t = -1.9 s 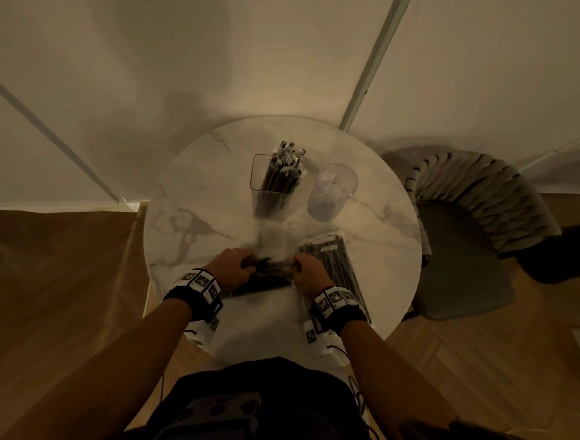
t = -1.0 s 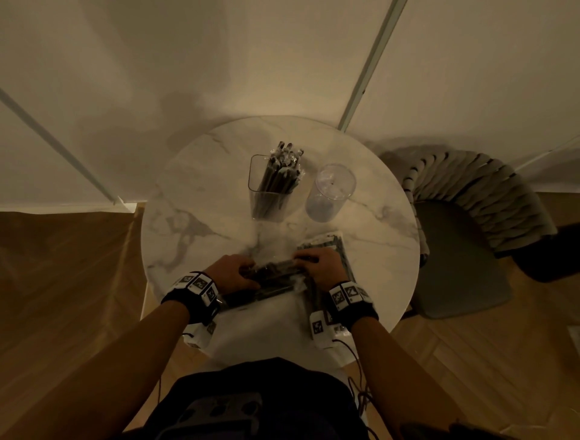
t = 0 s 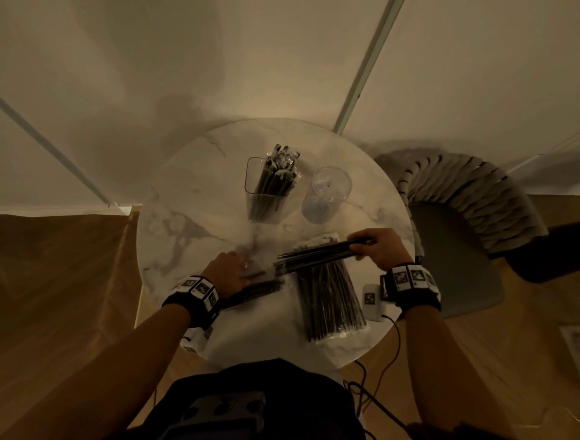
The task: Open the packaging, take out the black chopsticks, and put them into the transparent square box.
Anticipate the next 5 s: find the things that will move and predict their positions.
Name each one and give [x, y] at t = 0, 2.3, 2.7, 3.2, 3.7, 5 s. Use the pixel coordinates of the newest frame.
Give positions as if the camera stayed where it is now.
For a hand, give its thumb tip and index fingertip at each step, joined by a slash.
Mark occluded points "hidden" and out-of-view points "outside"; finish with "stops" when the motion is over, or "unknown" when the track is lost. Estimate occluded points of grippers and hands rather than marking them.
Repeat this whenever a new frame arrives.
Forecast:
long clear plastic bag: [250, 283] [236, 286] [236, 286] [236, 286] [236, 286] [244, 278]
bunch of black chopsticks: [322, 253] [267, 140] [270, 139] [261, 182] [261, 184] hidden
left hand: [253, 281]/[249, 260] [240, 167]/[245, 165] [246, 182]/[246, 167] [245, 183]/[246, 164] [245, 183]/[247, 164] [253, 290]/[248, 260]
right hand: [354, 249]/[350, 241] [292, 107]/[287, 102] [280, 107]/[273, 106] [257, 155]/[260, 157] [264, 164]/[261, 151] [286, 278]/[283, 273]

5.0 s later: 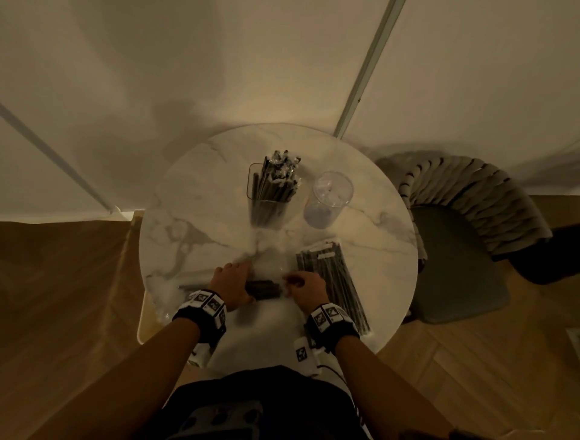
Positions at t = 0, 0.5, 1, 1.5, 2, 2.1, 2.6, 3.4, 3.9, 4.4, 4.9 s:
long clear plastic bag: [246, 284] [254, 285] [252, 285] [252, 284] [254, 270] [256, 266] [241, 264] stops
bunch of black chopsticks: [249, 289] [254, 288] [263, 283] [279, 270] [334, 238] [338, 231] [319, 239] [256, 118] [275, 127] [266, 165] [260, 184]
left hand: [256, 296]/[251, 266] [263, 298]/[258, 272] [256, 296]/[255, 282] [253, 293]/[249, 272] [268, 287]/[252, 239] [278, 276]/[256, 229] [303, 269]/[291, 227] [253, 153]/[244, 159] [279, 204]/[243, 162] [272, 195]/[249, 164] [270, 198]/[248, 167]
right hand: [289, 284]/[285, 278] [274, 291]/[274, 284] [287, 281]/[284, 273] [313, 260]/[306, 255] [375, 228]/[368, 224] [381, 220]/[374, 215] [353, 224]/[345, 220] [262, 76]/[262, 76] [286, 83]/[280, 86] [268, 135]/[266, 140] [258, 152]/[260, 146]

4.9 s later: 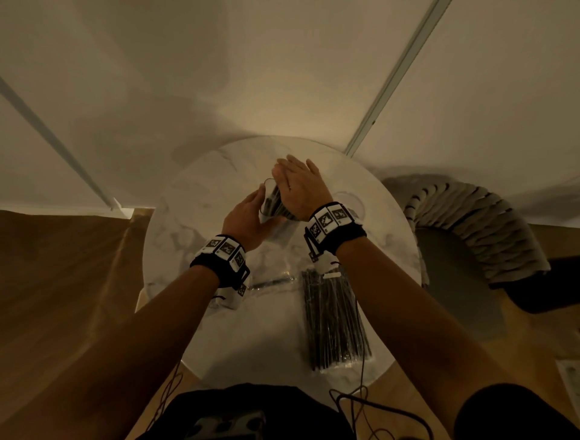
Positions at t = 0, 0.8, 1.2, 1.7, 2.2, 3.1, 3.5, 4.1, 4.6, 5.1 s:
bunch of black chopsticks: [273, 200] [270, 188] [269, 189] [269, 189] [269, 189] [269, 189] hidden hidden hidden hidden
single black chopstick: [258, 286] [258, 286] [258, 286] [258, 286] [278, 298] [342, 250] [305, 170] [269, 195] hidden hidden
left hand: [283, 216]/[262, 182] [283, 217]/[267, 184] [274, 234]/[242, 203] [260, 296]/[250, 274] [258, 286]/[254, 275] [249, 255]/[244, 234] [272, 212]/[258, 188] [271, 212]/[261, 189] [272, 212]/[261, 189] [255, 223]/[251, 220]
right hand: [277, 170]/[277, 163] [281, 191]/[283, 193] [313, 196]/[310, 195] [295, 290]/[288, 283] [294, 292]/[290, 292] [349, 199]/[352, 195] [321, 134]/[322, 129] [273, 169]/[283, 155] [277, 194]/[279, 169] [311, 173]/[309, 162]

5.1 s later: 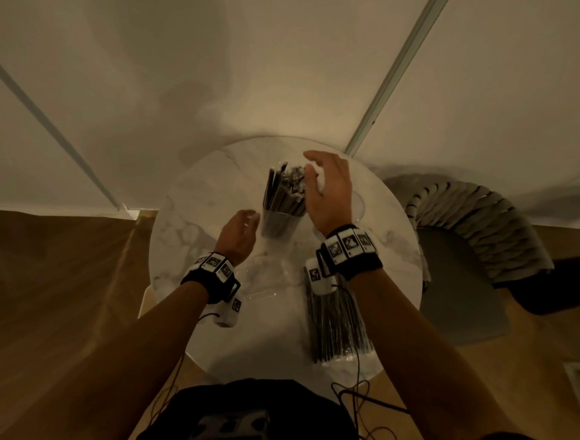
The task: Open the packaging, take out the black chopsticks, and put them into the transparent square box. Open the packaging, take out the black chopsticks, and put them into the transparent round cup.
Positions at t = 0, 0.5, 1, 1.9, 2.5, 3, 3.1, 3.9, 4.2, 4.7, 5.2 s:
long clear plastic bag: [248, 281] [228, 286] [239, 280] stops
clear pack of black chopsticks: [335, 313] [332, 308] [360, 308] [366, 311] [358, 313] [363, 309] [364, 309] [365, 311] [362, 312] [361, 315] [350, 308]
left hand: [258, 217]/[254, 215] [271, 288]/[273, 282] [318, 287]/[316, 282] [335, 268]/[324, 269] [331, 271]/[325, 270] [331, 261]/[329, 260] [337, 262]/[335, 259] [326, 273]/[329, 269] [330, 272]/[324, 272] [334, 273]/[327, 273] [353, 280]/[319, 258]
right hand: [312, 166]/[309, 156] [341, 300]/[340, 281] [352, 317]/[355, 291] [352, 262]/[349, 251] [345, 265]/[345, 266] [349, 264]/[342, 265] [351, 262]/[345, 265] [354, 268]/[355, 265] [352, 259]/[355, 265] [361, 277]/[356, 271] [358, 286]/[355, 282]

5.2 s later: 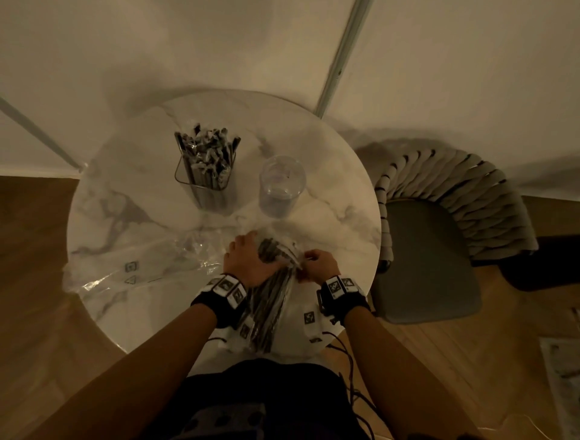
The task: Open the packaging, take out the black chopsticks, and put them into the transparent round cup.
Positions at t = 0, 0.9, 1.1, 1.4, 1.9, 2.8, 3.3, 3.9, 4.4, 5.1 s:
clear pack of black chopsticks: [269, 296] [235, 285] [236, 288] [236, 290] [233, 290] [241, 299] [245, 305] [244, 307] [242, 305] [248, 300]
bunch of thin black chopsticks: hidden hidden hidden hidden hidden [290, 273] [291, 275] [293, 271] [292, 272] [348, 230]
left hand: [286, 262]/[257, 235] [266, 301]/[267, 259] [272, 279]/[261, 263] [257, 279]/[261, 256] [276, 297]/[274, 271] [277, 288]/[268, 269] [290, 289]/[276, 270] [293, 289]/[286, 263] [283, 283]/[282, 271] [282, 250]/[277, 238]
right hand: [300, 266]/[299, 262] [294, 279]/[295, 270] [290, 279]/[293, 268] [284, 281]/[287, 267] [286, 282]/[289, 271] [308, 277]/[309, 270] [307, 274]/[307, 270] [317, 269]/[316, 265] [312, 274]/[312, 264] [394, 225]/[393, 217]

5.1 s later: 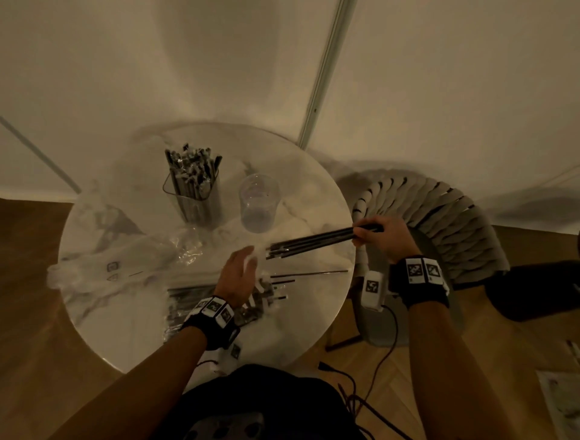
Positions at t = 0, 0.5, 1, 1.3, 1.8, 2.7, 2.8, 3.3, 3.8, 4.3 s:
bunch of thin black chopsticks: [319, 240] [279, 235] [275, 229] [278, 215] [287, 172] [268, 191] stops
single thin black chopstick: [306, 274] [306, 274] [306, 274] [306, 274] [306, 274] [306, 274] [306, 274] [298, 275] [294, 278] [265, 285]
left hand: [256, 256]/[254, 247] [237, 249]/[247, 248] [234, 243]/[241, 245] [237, 231]/[245, 233] [260, 217]/[228, 199] [259, 224]/[232, 206] [255, 234]/[243, 222] [252, 273]/[247, 272] [252, 271]/[252, 273] [253, 271]/[252, 271]
right hand: [355, 232]/[355, 226] [301, 220]/[303, 214] [298, 206]/[298, 193] [299, 191]/[298, 191] [309, 144]/[306, 144] [284, 159]/[290, 144] [300, 169]/[301, 161] [319, 276]/[315, 271] [306, 274]/[304, 274] [266, 293]/[273, 289]

